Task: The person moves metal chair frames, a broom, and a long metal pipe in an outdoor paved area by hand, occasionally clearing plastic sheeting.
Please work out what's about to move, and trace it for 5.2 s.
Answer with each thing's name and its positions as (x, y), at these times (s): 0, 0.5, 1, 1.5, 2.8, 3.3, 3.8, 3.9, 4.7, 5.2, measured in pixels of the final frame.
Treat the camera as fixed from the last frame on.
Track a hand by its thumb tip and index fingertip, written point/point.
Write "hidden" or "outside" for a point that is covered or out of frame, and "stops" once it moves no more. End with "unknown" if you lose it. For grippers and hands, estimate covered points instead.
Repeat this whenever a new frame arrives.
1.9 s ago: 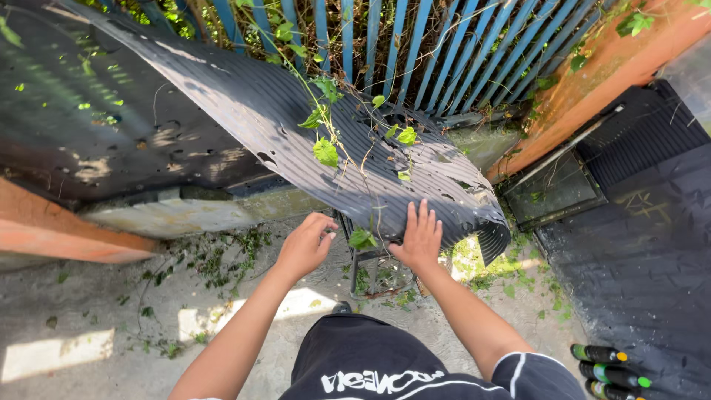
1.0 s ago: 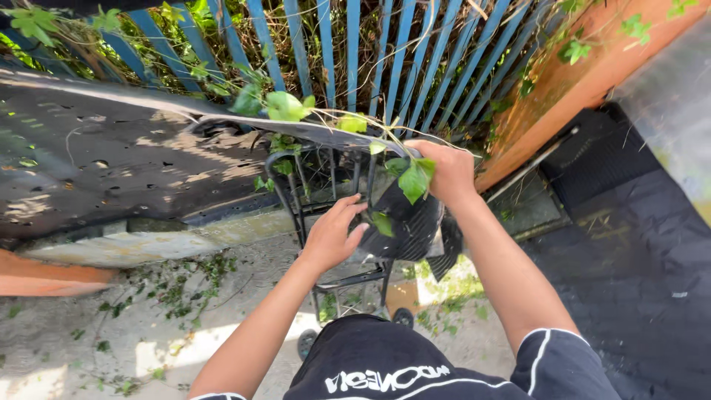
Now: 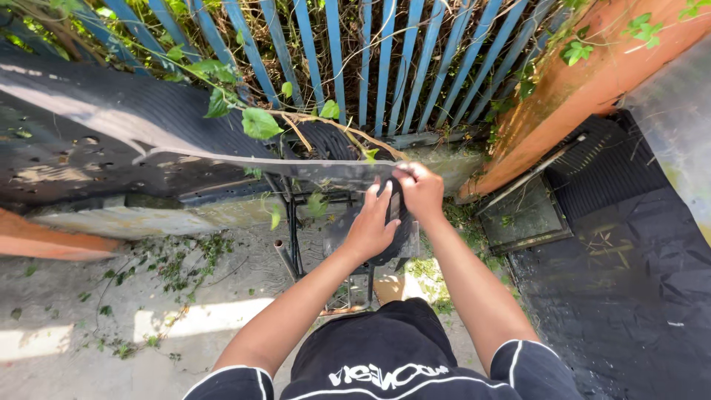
dark corrugated plastic sheet: (300, 156) (339, 113) (323, 141) (331, 152) (332, 300) (320, 312) stops
metal chair frame with rusty white backrest: (328, 267) (328, 267) (328, 267) (328, 267) (328, 267) (328, 267) outside outside outside outside
left hand: (397, 224)/(387, 183) (402, 195)/(367, 167) (381, 278)/(366, 275) (375, 289)/(374, 300) outside outside outside outside outside outside
right hand: (398, 173)/(400, 167) (441, 77)/(438, 71) (418, 116)/(411, 112) (417, 120)/(415, 117) (410, 375)/(394, 373) outside outside outside outside outside

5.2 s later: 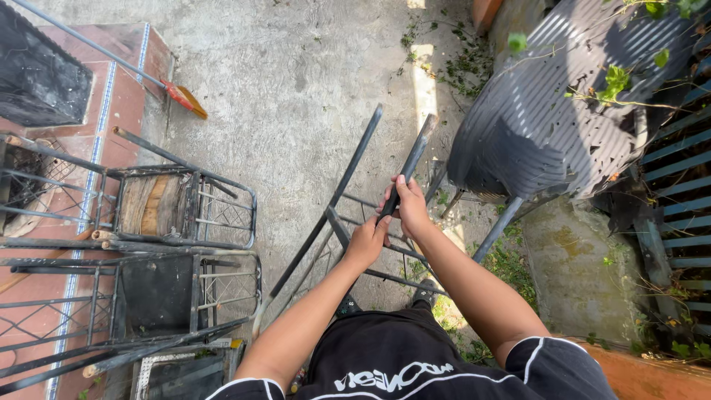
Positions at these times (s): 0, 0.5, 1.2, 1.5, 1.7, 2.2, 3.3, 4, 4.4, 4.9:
metal chair frame with rusty white backrest: (389, 233) (353, 246) (266, 181) (264, 141) (273, 127) (294, 72) (238, 36) (135, 29) (110, 43) (75, 53)
left hand: (387, 217)/(385, 230) (330, 231)/(334, 247) (231, 170)/(245, 185) (224, 137)/(222, 141) (245, 148)/(221, 138) (248, 148)/(239, 149) (201, 45)/(191, 50) (26, 6)/(23, 1) (16, 1)/(9, 9) outside
right hand: (401, 176)/(392, 180) (332, 194)/(329, 196) (269, 205)/(288, 204) (250, 157)/(280, 158) (262, 128)/(292, 133) (292, 63)/(313, 79) (219, 27)/(202, 25) (125, 5)/(123, 12) (74, 2)/(73, 7) outside

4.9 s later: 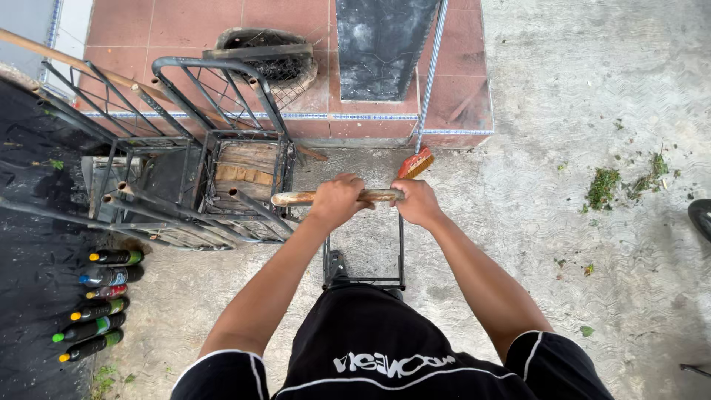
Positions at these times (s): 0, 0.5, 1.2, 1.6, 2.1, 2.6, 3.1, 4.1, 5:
metal chair frame with rusty white backrest: (364, 233) (350, 191) (338, 156) (330, 138) (333, 134) (358, 190) stops
left hand: (373, 208)/(358, 194) (306, 159)/(300, 151) (300, 122)/(304, 110) (296, 96)/(303, 86) (315, 112)/(312, 112) (286, 225)/(273, 214) outside outside outside
right hand: (398, 200)/(391, 196) (400, 161)/(395, 156) (381, 118)/(384, 109) (374, 103)/(382, 92) (370, 111)/(370, 104) (356, 158)/(344, 149) (312, 326)/(331, 295) outside outside

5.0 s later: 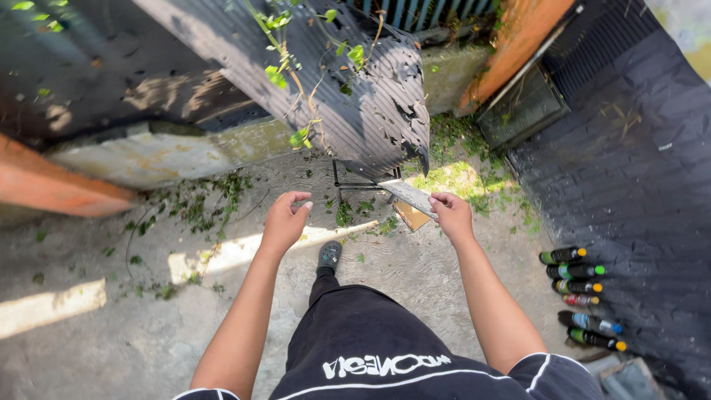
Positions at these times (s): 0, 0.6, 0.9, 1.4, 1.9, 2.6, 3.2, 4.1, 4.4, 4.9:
long weathered grey plank: (408, 197) (400, 205) (387, 210) (382, 210) (391, 200) (440, 238) outside outside outside outside
left hand: (310, 205)/(308, 196) (362, 161)/(365, 155) (386, 185)/(388, 179) (394, 201)/(396, 195) (396, 193)/(400, 186) (415, 247)/(479, 231) outside outside outside outside
right hand: (432, 200)/(432, 196) (430, 201)/(449, 200) (423, 195)/(449, 208) (413, 200)/(408, 208) (421, 198)/(418, 208) (498, 304)/(489, 306) outside outside outside outside

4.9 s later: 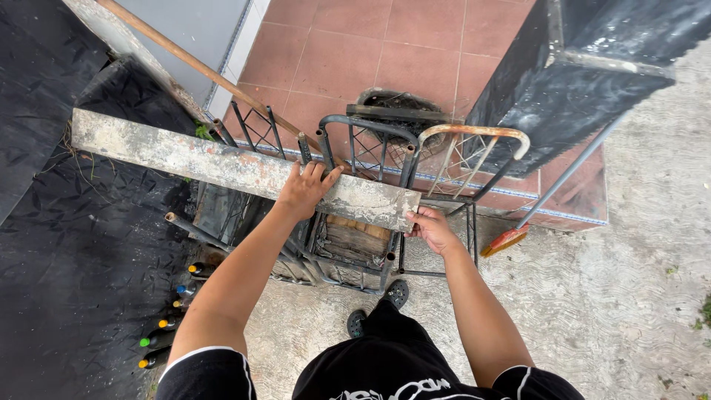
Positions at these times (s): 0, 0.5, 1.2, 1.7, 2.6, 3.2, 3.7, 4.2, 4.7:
long weathered grey plank: (250, 170) (259, 163) (299, 187) (290, 184) (229, 213) (229, 213) hidden hidden hidden
left hand: (309, 198)/(339, 165) (312, 199)/(338, 162) (317, 195)/(337, 173) (326, 197)/(342, 182) (371, 219)/(373, 209) outside/(534, 392) outside outside outside
right hand: (409, 213)/(404, 214) (396, 200)/(391, 202) (397, 203)/(397, 206) (388, 211)/(397, 204) (440, 251)/(448, 239) outside outside outside outside

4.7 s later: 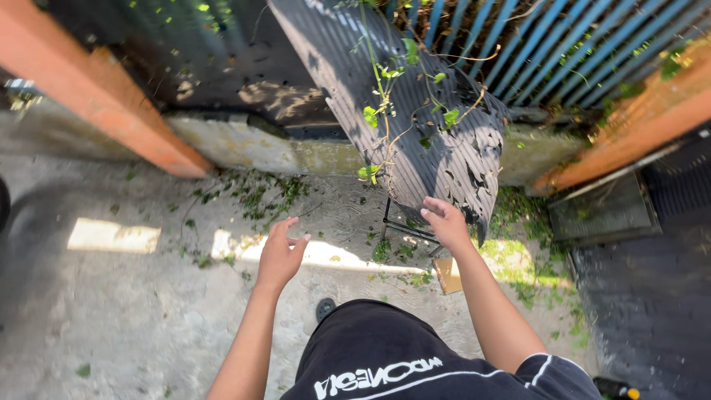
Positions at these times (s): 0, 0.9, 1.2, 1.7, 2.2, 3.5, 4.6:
dark corrugated plastic sheet: (411, 122) (420, 85) (425, 75) (457, 18) outside outside (536, 2)
black metal chair frame: (411, 228) (411, 228) (411, 228) (411, 228) (411, 228) (411, 228) (473, 133)
left hand: (307, 240)/(295, 221) (367, 133)/(369, 128) (370, 123)/(371, 122) (458, 54)/(462, 47) (483, 3)/outside (499, 11)/outside (495, 12)/outside
right hand: (424, 212)/(426, 199) (451, 173)/(456, 165) (466, 145)/(467, 138) (493, 124)/(496, 123) (524, 92)/(561, 86) (513, 37)/outside (502, 110)/(513, 101)

